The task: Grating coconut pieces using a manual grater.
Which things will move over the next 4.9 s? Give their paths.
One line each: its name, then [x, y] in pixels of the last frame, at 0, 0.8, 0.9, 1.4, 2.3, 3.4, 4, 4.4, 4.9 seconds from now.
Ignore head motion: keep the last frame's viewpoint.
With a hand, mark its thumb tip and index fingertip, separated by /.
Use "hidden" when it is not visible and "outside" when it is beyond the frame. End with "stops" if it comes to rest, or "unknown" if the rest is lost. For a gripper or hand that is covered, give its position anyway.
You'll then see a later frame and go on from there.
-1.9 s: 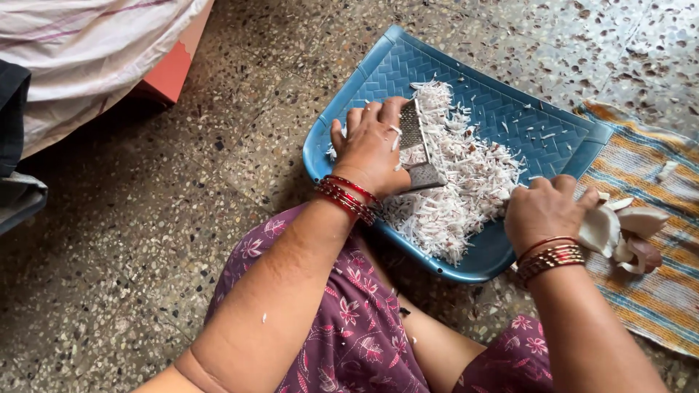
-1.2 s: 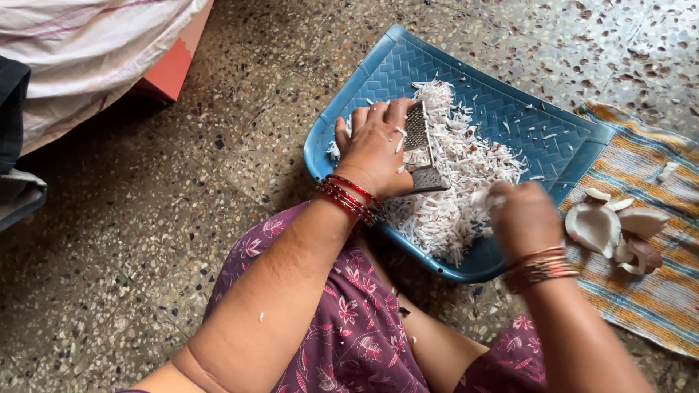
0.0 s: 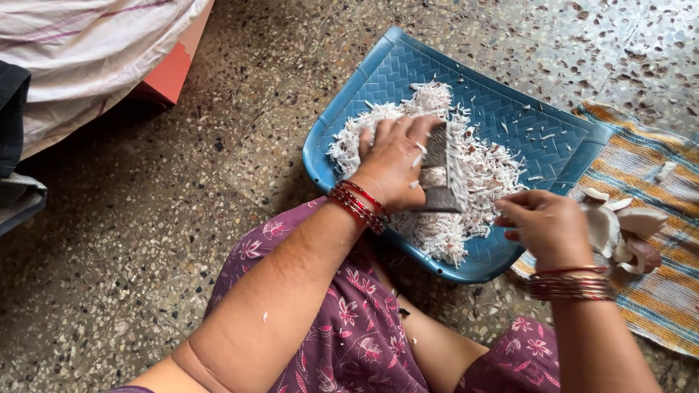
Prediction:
metal box grater: [442, 167] [445, 173] [444, 173] [445, 175] [445, 178] [442, 162] [424, 130] [466, 180] [453, 184]
small coconut scrap: [497, 211] [467, 197] [465, 198] [464, 198] [463, 199] hidden hidden [498, 196] [474, 197]
left hand: [440, 197]/[438, 120] [436, 202]/[438, 127] [434, 201]/[436, 127] [424, 201]/[435, 130] [423, 206]/[435, 134] [427, 190]/[427, 118] [407, 154]/[394, 87] [448, 202]/[463, 134] [437, 209]/[448, 138]
right hand: [500, 204]/[501, 203] [470, 190]/[466, 185] [471, 195]/[464, 187] [470, 192]/[465, 187] [467, 198]/[465, 193] [486, 205]/[491, 204] [484, 214]/[482, 213] [509, 184]/[505, 179] [482, 195]/[476, 191]

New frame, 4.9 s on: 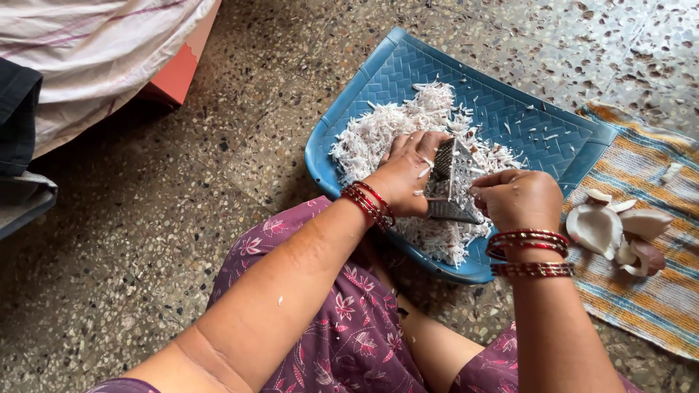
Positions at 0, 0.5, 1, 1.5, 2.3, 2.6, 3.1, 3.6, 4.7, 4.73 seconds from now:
large coconut wedge: [647, 224] [647, 224] [647, 224] [647, 224] [662, 209] [542, 192] [477, 212] [471, 204] [500, 197] [499, 199]
left hand: [438, 206]/[449, 135] [438, 213]/[444, 140] [446, 215]/[452, 143] [443, 202]/[452, 133] [452, 207]/[454, 134] [447, 212]/[450, 137] stops
right hand: [482, 192]/[477, 187] [474, 185]/[472, 182] [483, 189]/[483, 185] [511, 190]/[510, 183] [645, 241]/[650, 242] [575, 188]/[565, 181] [489, 209]/[487, 202] [473, 203]/[480, 192] [511, 194]/[513, 172] [510, 196]/[512, 174]

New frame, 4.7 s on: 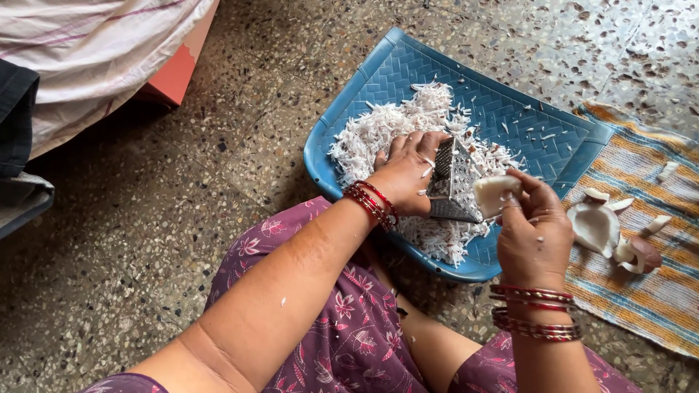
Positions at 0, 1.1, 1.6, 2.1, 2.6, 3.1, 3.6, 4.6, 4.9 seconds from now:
large coconut wedge: [496, 194] [466, 193] [466, 182] [479, 175] [469, 175] [458, 175] [465, 191] [477, 201] [480, 203]
left hand: [449, 211]/[446, 136] [452, 215]/[445, 138] [432, 208]/[444, 139] [422, 205]/[443, 143] [428, 202]/[439, 142] [427, 204]/[443, 144] [422, 203]/[445, 144] [429, 201]/[436, 141] [428, 203]/[437, 141]
right hand: [506, 192]/[508, 171] [472, 192]/[476, 185] [471, 184]/[476, 182] [486, 180]/[479, 172] [477, 176]/[471, 166] [478, 179]/[472, 172] [472, 196]/[480, 191] [468, 190]/[468, 184] [475, 199]/[476, 192]

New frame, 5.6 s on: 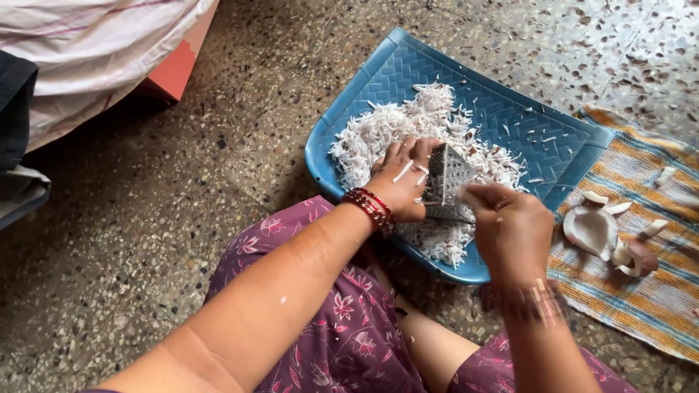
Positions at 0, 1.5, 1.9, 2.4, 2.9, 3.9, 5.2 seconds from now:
large coconut wedge: [465, 196] [457, 166] [466, 178] [478, 193] [457, 183] [469, 197] hidden
right hand: [469, 200]/[477, 197] [465, 164]/[465, 161] [478, 182]/[481, 180] [475, 187]/[480, 180] [467, 180]/[467, 173] [469, 199]/[476, 197] [474, 180]/[475, 175]

